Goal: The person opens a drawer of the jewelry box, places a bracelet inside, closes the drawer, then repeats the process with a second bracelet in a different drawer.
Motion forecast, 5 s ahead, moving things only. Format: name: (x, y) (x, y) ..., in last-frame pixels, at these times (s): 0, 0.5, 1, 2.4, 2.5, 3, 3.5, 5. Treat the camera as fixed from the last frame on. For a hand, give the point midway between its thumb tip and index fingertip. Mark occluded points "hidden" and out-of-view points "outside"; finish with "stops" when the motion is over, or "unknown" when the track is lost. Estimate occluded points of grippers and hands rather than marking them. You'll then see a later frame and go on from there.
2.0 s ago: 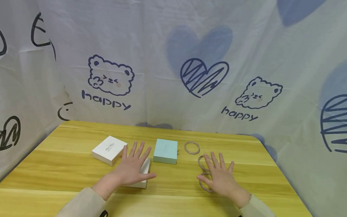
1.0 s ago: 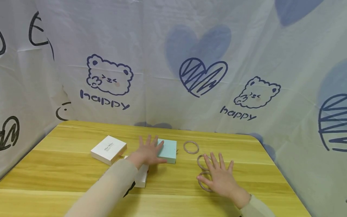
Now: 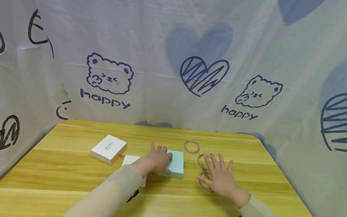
right hand: (198, 162) (194, 160) (184, 163) (182, 164) (183, 164) (189, 165) (195, 165) (205, 175)

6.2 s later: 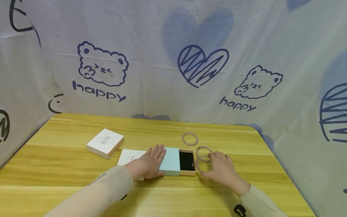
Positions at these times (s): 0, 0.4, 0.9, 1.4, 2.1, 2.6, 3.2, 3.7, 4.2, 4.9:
pale purple bracelet: (204, 165) (194, 160) (188, 160) (185, 159) stops
right hand: (201, 161) (191, 157) (186, 158) (181, 157) (180, 161) (179, 161) (183, 157) (193, 152) (192, 160) (187, 158)

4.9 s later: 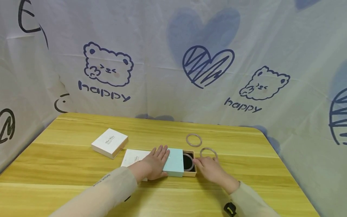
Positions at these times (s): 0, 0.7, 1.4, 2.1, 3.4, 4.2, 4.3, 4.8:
light blue jewelry box: (174, 162) (173, 162) (172, 162) (172, 162) (171, 142) stops
white jewelry box: (134, 165) (134, 165) (134, 165) (134, 165) (134, 165) (136, 165) (136, 166) (153, 170)
right hand: (191, 159) (189, 160) (182, 159) (185, 158) (203, 158) unknown

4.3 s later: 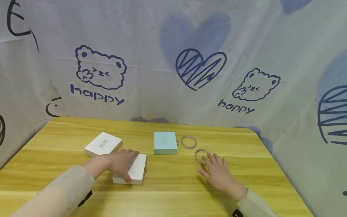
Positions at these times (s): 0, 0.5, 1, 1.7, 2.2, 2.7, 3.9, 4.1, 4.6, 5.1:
white jewelry box: (131, 169) (147, 173) (151, 173) hidden hidden (168, 173) stops
left hand: (137, 164) (152, 167) (152, 170) unknown
right hand: (198, 160) (197, 160) (197, 161) (188, 162) (181, 167) (181, 168) (188, 170) (190, 170) (193, 171) (195, 171)

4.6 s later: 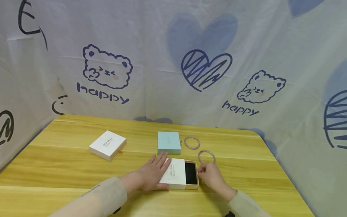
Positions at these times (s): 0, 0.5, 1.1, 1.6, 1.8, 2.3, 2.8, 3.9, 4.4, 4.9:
pale purple bracelet: (207, 158) (207, 158) (207, 158) (207, 158) (206, 158) (206, 159) (205, 159) (197, 168) (192, 171) (190, 172)
right hand: (196, 171) (198, 172) (198, 160) (202, 153) (202, 155) (202, 155) (203, 154) (195, 164) (189, 167) (186, 168)

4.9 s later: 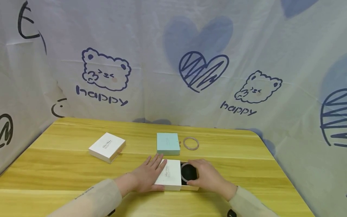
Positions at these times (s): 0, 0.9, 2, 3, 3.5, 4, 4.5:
white jewelry box: hidden hidden (171, 175) (169, 175) (168, 175) (168, 175) (163, 174)
right hand: (185, 168) (180, 167) (192, 171) (183, 170) (178, 168) (178, 169) (187, 165)

